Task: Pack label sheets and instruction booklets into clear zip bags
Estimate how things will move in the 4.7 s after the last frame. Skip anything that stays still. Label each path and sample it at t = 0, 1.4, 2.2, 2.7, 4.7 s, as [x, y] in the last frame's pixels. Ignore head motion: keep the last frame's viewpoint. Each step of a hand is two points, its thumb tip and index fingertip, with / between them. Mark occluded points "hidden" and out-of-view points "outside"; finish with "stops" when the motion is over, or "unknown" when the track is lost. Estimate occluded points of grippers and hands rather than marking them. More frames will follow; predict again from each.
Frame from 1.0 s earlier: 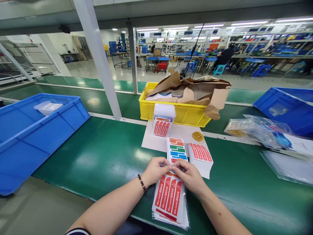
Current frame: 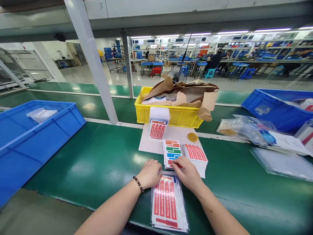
bundle of zip bags packed with label sheets: [169, 206] [162, 139] [159, 113] [160, 118] [154, 194]
left hand: [161, 174]/[161, 174] [156, 137]/[156, 132] [158, 120]/[151, 114] [160, 129]/[154, 117] [150, 199]/[158, 189]
right hand: [173, 164]/[171, 164] [167, 145]/[165, 142] [162, 122]/[165, 115] unknown

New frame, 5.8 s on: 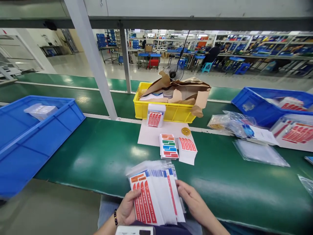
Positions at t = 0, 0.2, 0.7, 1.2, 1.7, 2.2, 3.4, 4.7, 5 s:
left hand: [141, 191]/[150, 189] [139, 190]/[149, 188] [138, 190]/[148, 188] [137, 189]/[146, 187] [136, 189]/[146, 186] [136, 189]/[145, 186] [135, 188]/[145, 185] stops
right hand: [178, 185]/[171, 182] [175, 185]/[166, 184] [172, 184]/[164, 187] [172, 183]/[164, 177] [175, 179]/[170, 170] [176, 177]/[174, 166] [174, 177]/[174, 165] [170, 180]/[166, 170] [170, 180]/[165, 170]

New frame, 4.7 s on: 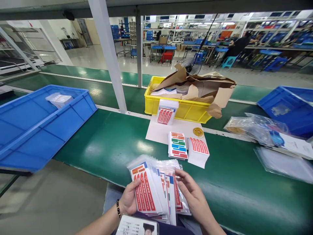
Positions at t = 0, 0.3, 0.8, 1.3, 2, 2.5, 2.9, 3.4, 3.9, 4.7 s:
right hand: [178, 181]/[175, 170] [179, 181]/[173, 170] [174, 187]/[167, 176] [173, 187]/[165, 178] [176, 184]/[171, 170] [174, 185]/[166, 175] [177, 180]/[176, 166] [179, 178]/[181, 164] [180, 178]/[182, 163] [172, 184]/[166, 172]

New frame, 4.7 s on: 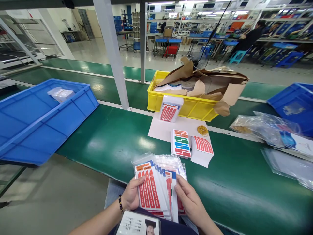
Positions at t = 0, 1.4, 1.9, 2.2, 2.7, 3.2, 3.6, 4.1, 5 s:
bundle of zip bags packed with label sheets: [159, 187] [160, 186] [160, 186] [159, 187] [159, 186] [157, 185] [159, 185] [159, 186] [158, 171]
left hand: [145, 176]/[151, 172] [144, 176]/[149, 172] [145, 177]/[149, 170] [146, 178]/[151, 172] [145, 178]/[150, 171] [142, 176]/[146, 170] [141, 180]/[138, 165] [141, 190]/[137, 170] [154, 178]/[134, 149]
right hand: [175, 184]/[170, 171] [181, 176]/[182, 163] [178, 178]/[175, 166] [175, 179]/[174, 167] [176, 177]/[178, 164] [176, 174]/[180, 161] [169, 180]/[169, 165] [188, 173]/[187, 168] unknown

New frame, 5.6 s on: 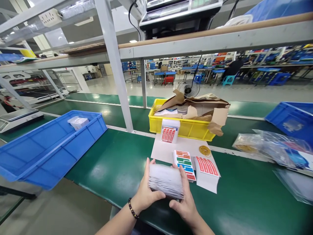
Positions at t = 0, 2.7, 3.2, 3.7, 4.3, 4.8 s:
bundle of zip bags packed with label sheets: [166, 181] hidden [152, 200] [159, 219] stops
thick stack of zip bags with label sheets: [170, 131] [168, 131] [162, 137] stops
right hand: [172, 200]/[181, 166] [173, 137]/[174, 132] [162, 188]/[158, 193] [182, 201]/[181, 189] [177, 201]/[171, 197] [177, 201]/[171, 192]

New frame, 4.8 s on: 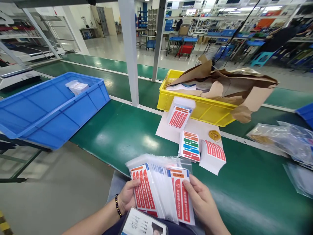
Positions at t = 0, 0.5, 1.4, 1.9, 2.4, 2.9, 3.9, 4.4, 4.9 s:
right hand: [183, 180]/[176, 170] [179, 183]/[170, 177] [183, 179]/[180, 166] [186, 176]/[183, 165] [183, 178]/[178, 166] [179, 180]/[172, 171] [173, 185]/[166, 178] [176, 183]/[170, 172] [179, 180]/[179, 165]

